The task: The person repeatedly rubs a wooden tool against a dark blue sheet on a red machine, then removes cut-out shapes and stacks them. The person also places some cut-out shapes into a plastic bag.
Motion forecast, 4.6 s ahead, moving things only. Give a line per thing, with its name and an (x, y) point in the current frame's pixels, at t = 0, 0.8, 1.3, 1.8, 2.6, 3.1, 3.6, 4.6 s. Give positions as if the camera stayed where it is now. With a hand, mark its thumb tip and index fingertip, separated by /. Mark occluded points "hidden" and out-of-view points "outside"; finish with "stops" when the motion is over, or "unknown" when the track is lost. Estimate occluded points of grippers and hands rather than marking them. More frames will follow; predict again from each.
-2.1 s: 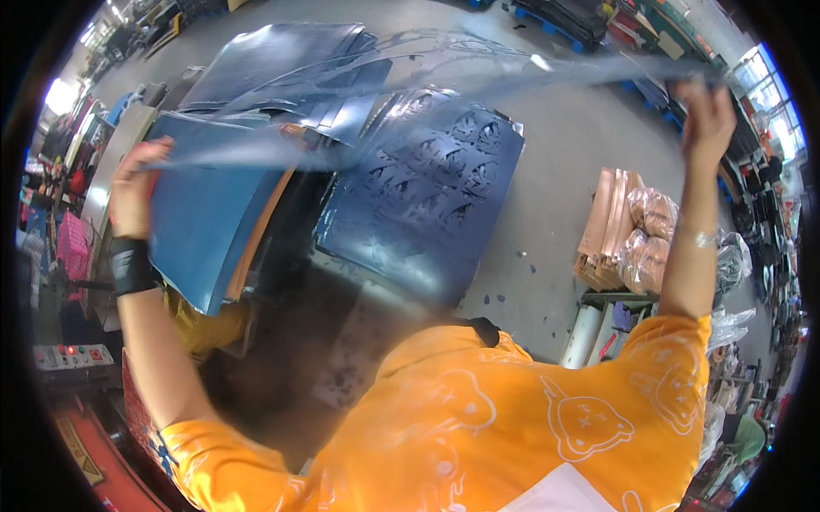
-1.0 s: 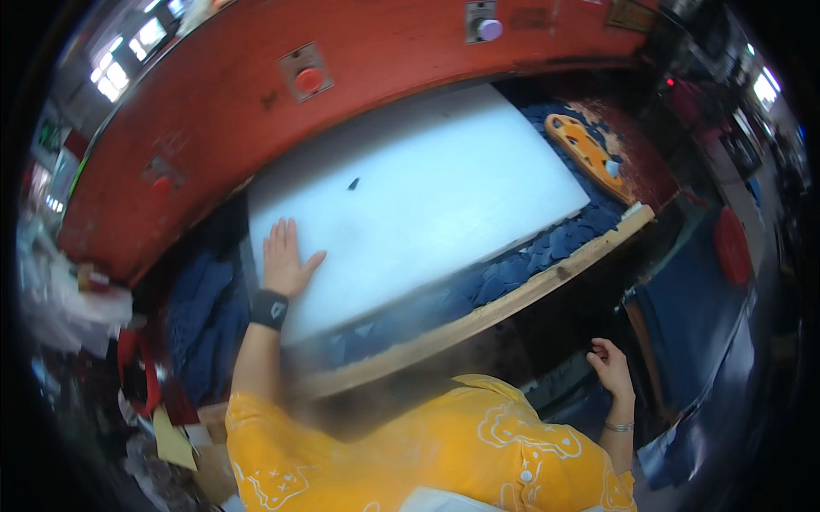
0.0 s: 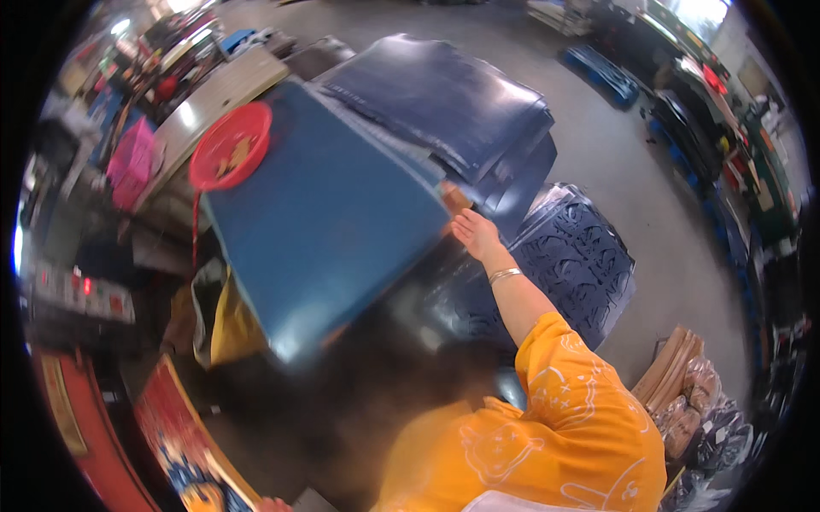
dark blue sheet: (436, 102) (436, 102) (503, 41) (426, 202) outside outside outside outside
orange wooden cutting die: (201, 497) (201, 497) (201, 497) (201, 497) (201, 497) (201, 497) (206, 489) outside
left hand: outside/(256, 501) (288, 419)/(281, 414) (335, 229)/(261, 208) outside outside unknown
right hand: (469, 210)/(460, 209) (476, 119)/(478, 129) outside unknown

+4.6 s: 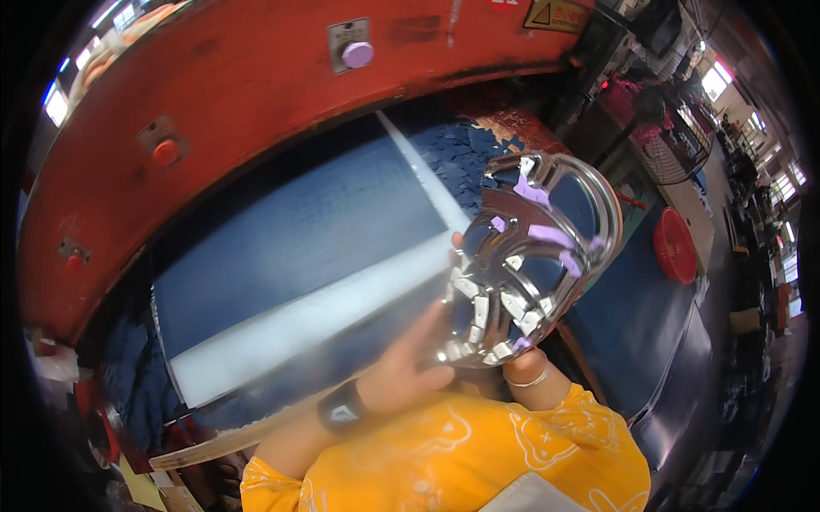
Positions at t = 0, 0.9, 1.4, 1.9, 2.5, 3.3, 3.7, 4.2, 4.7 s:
dark blue sheet: (301, 237) (301, 237) (284, 239) (322, 235) (299, 274) (274, 269) (257, 286) stops
orange wooden cutting die: (525, 256) (210, 410) (205, 372) (198, 288) (237, 272) (172, 321) (167, 325) (138, 281) (138, 281)
red sliding press tray with wooden edge: (307, 412) (307, 412) (307, 412) (307, 412) (307, 412) (307, 412) (307, 412) (283, 420) (257, 354)
left hand: (453, 374)/(439, 295) (198, 373)/(194, 372) (219, 370)/(192, 336) (229, 376)/(216, 351) (277, 412)/(280, 399) (224, 398)/(215, 387) (231, 395)/(221, 381) (222, 407)/(211, 394) (221, 357)/(217, 357)
right hand: (527, 347)/(483, 250) (275, 408)/(232, 371) (271, 372)/(241, 333) (211, 308)/(215, 253) (276, 304)/(262, 255) (209, 341)/(192, 298) (206, 342)/(189, 310) (238, 307)/(224, 267) (265, 181)/(278, 144)

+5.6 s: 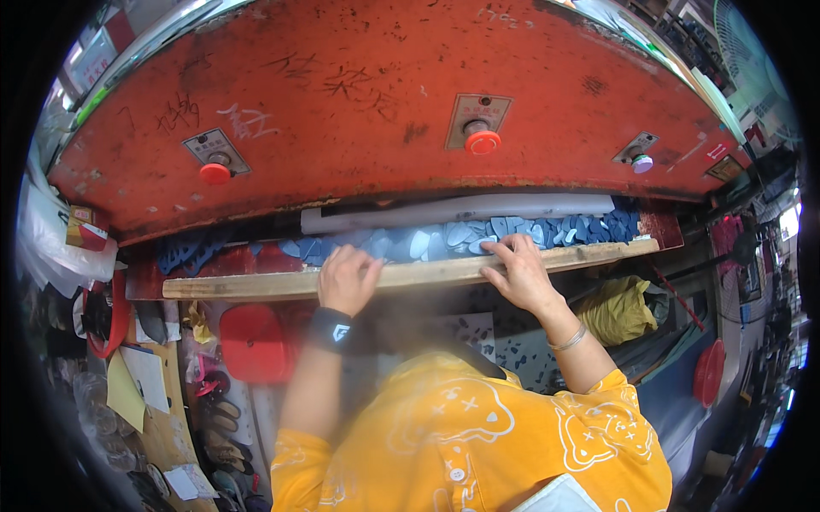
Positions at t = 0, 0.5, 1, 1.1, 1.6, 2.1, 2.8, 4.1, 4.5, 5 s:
orange wooden cutting die: (372, 222) (372, 222) (364, 264) (367, 279) (454, 315) (458, 286) (464, 220) (464, 220) (449, 251) (495, 318)
red sliding press tray with wooden edge: (429, 274) (423, 305) (400, 430) (400, 430) (400, 430) (400, 430) (462, 365) (466, 306) (461, 447) (461, 447)
left hand: (379, 261)/(367, 268) (386, 287)/(373, 296) (356, 303)/(310, 268) (367, 323)/(327, 281) (398, 356)/(365, 315) (444, 363)/(441, 335) (435, 367)/(436, 359) (421, 292)/(408, 302) (426, 315)/(402, 291) (476, 372)/(437, 323)
right hand: (488, 274)/(488, 245) (494, 313)/(491, 274) (359, 311)/(362, 253) (360, 329)/(365, 268) (462, 325)/(455, 255) (458, 314)/(457, 257) (613, 181)/(646, 169) (515, 316)/(520, 292) (431, 301)/(446, 228) (494, 345)/(493, 270)

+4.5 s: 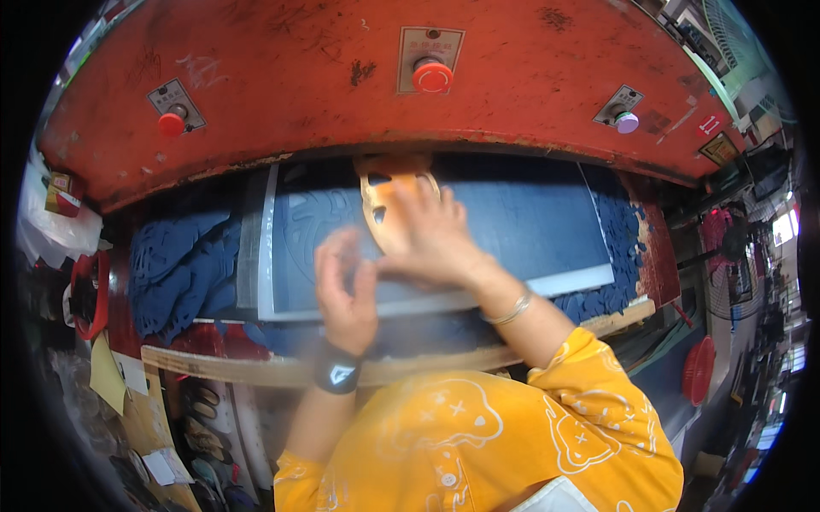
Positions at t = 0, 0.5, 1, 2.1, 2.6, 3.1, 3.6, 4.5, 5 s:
orange wooden cutting die: (400, 205) (443, 272) (481, 247) (478, 182) (478, 182) (477, 222) (521, 266) (555, 221) hidden
red sliding press tray with wooden edge: (423, 365) (423, 365) (423, 365) (472, 260) (473, 266) (475, 379) (475, 379) (485, 394) (478, 293)
left hand: (376, 271)/(354, 247) (436, 336)/(395, 283) (422, 324)/(393, 279) (441, 261)/(430, 262) (440, 266)/(426, 270) (465, 307)/(444, 294) (501, 353)/(466, 293) (485, 379)/(488, 371) (462, 248)/(450, 253)
right hand: (389, 260)/(404, 185) (447, 305)/(450, 227) (470, 297)/(474, 244) (528, 255)/(526, 236) (517, 283)/(517, 265) (482, 265)/(496, 205) (530, 310)/(524, 243) (614, 189)/(636, 166) (591, 142)/(623, 120)

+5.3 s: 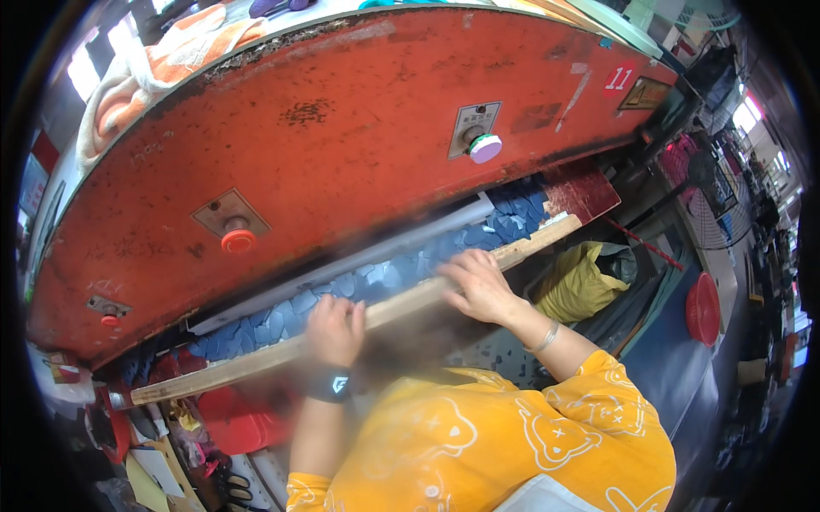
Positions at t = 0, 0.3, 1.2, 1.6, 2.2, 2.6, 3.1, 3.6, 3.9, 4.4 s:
dark blue sheet: (357, 333) (357, 333) (357, 333) (357, 333) (400, 360) (411, 351) (402, 348) stops
orange wooden cutting die: hidden hidden (459, 319) (556, 331) (608, 336) (579, 312) (583, 317) stops
red sliding press tray with wooden edge: (391, 310) (392, 305) (468, 436) stops
bunch of dark blue cut-out shapes: hidden hidden hidden (466, 337) (466, 337) (486, 350) (421, 338) (465, 335) (325, 231) (426, 387)
left hand: (360, 303)/(350, 313) (360, 304)/(351, 311) (458, 368)/(417, 329) (502, 390)/(469, 351) (503, 408)/(502, 368) (514, 398)/(511, 385) (431, 352)/(428, 330) (483, 333)/(481, 306) (292, 287)/(304, 250) (451, 438)/(490, 418)
right hand: (446, 292)/(443, 274) (442, 299)/(439, 274) (459, 360)/(458, 305) (593, 348)/(558, 303) (628, 349)/(605, 315) (579, 352)/(585, 323) (588, 248)/(585, 247) (496, 378)/(507, 367) (506, 348)/(506, 345) (511, 346)/(512, 345)

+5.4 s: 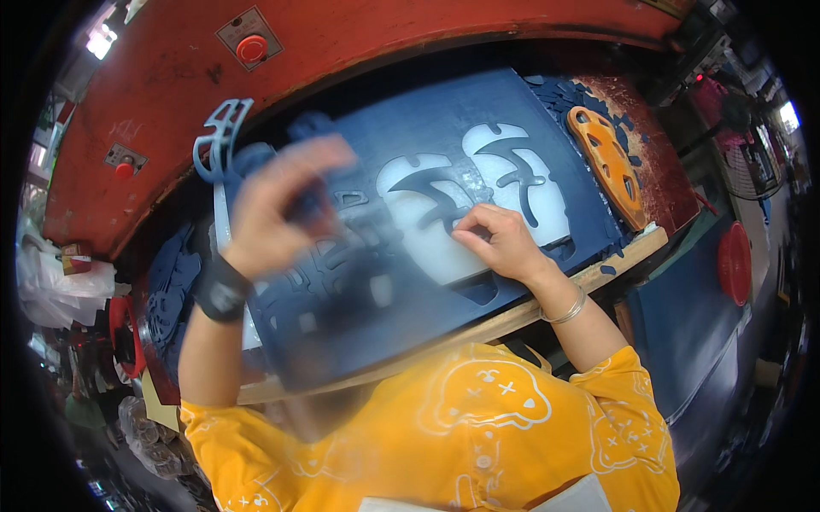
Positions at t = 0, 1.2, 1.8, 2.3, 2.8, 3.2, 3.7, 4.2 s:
bunch of dark blue cut-out shapes: (263, 166) (188, 156) (293, 293) (272, 286) (287, 282) (213, 268) (204, 242) (189, 222)
left hand: (321, 227)/(340, 166) (162, 197)/(175, 155) (324, 373)/(343, 343) (299, 340)/(295, 300) (301, 354)/(330, 324) (235, 296)/(207, 248) (180, 265)/(172, 233) (129, 243)/(130, 216)
right hand: (456, 234)/(461, 230) (376, 290)/(375, 287) (364, 290)/(363, 283) (359, 288)/(362, 282) (356, 285)/(359, 279) (359, 288)/(362, 283) (213, 303)/(201, 268) (253, 252)/(264, 251)

